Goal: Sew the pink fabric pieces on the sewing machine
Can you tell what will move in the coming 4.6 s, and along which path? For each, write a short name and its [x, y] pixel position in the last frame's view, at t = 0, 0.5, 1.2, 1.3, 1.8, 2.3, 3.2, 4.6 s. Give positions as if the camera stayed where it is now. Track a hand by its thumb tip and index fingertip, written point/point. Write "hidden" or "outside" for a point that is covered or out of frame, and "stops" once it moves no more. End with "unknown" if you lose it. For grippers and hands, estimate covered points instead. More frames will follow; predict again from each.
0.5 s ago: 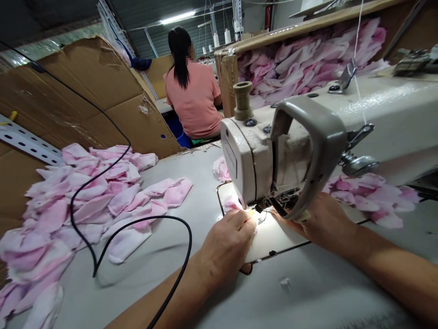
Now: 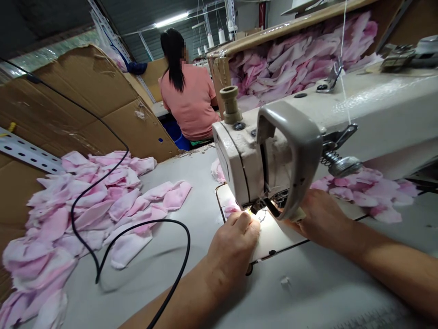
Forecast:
pink fabric piece: [231, 208] [230, 205] [224, 207] [221, 207] [205, 202] [197, 195] [206, 149] [206, 149]
metal tweezers: hidden hidden [274, 215] [273, 219] [267, 229] [266, 228] [263, 228] hidden
left hand: [247, 234]/[261, 227] [245, 230]/[259, 222] [234, 229]/[244, 231] [229, 228]/[238, 230] [201, 212]/[204, 197] [189, 191]/[196, 196] [199, 176]/[204, 166] unknown
right hand: [287, 208]/[284, 212] [286, 205]/[284, 212] [278, 217]/[282, 213] [276, 223]/[277, 217] [272, 234]/[272, 228] [271, 235]/[272, 227] [270, 236]/[271, 228] [305, 142]/[317, 144]

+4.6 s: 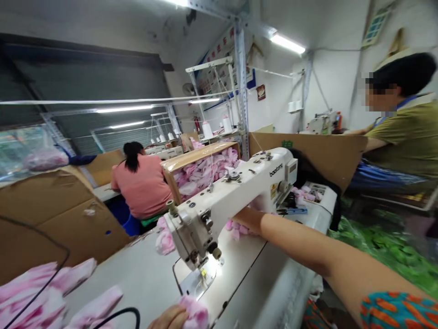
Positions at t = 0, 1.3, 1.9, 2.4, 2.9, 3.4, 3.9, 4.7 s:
pale pink fabric piece: hidden [198, 323] [204, 326] outside outside outside [144, 317] [145, 328]
pink fabric petal piece: hidden hidden [237, 268] [237, 268] [237, 268] [237, 268] [234, 272] outside

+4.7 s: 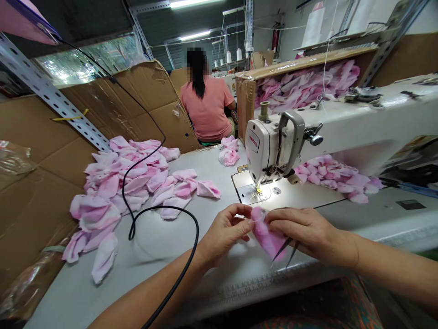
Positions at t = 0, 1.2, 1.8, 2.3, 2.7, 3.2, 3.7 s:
metal tweezers: [286, 250] [266, 262] [256, 224] [277, 218] [269, 237] [265, 242] [268, 237]
pink fabric petal piece: [268, 235] [248, 233] [248, 228] [248, 227] [253, 221] [254, 211] [252, 216]
left hand: [260, 222]/[255, 214] [251, 233]/[255, 223] [244, 234]/[244, 225] [240, 221]/[245, 215] [246, 218]/[250, 212] [246, 204]/[251, 195] [249, 222]/[258, 223]
right hand: [284, 229]/[270, 233] [267, 246]/[251, 241] [259, 225]/[251, 224] [274, 220]/[271, 223] [273, 228]/[261, 223] [272, 232]/[259, 225] [271, 231]/[256, 224]

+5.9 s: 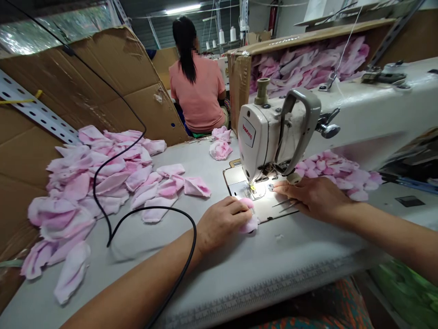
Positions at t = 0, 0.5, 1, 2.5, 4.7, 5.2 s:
metal tweezers: [286, 205] [262, 226] [269, 231] [267, 236] hidden hidden
left hand: [247, 219]/[250, 222] [252, 213]/[250, 216] [249, 213]/[254, 214] [247, 205]/[246, 197] unknown
right hand: [293, 197]/[275, 193] [264, 211]/[254, 208] [267, 215]/[259, 215] [268, 222]/[253, 217] unknown

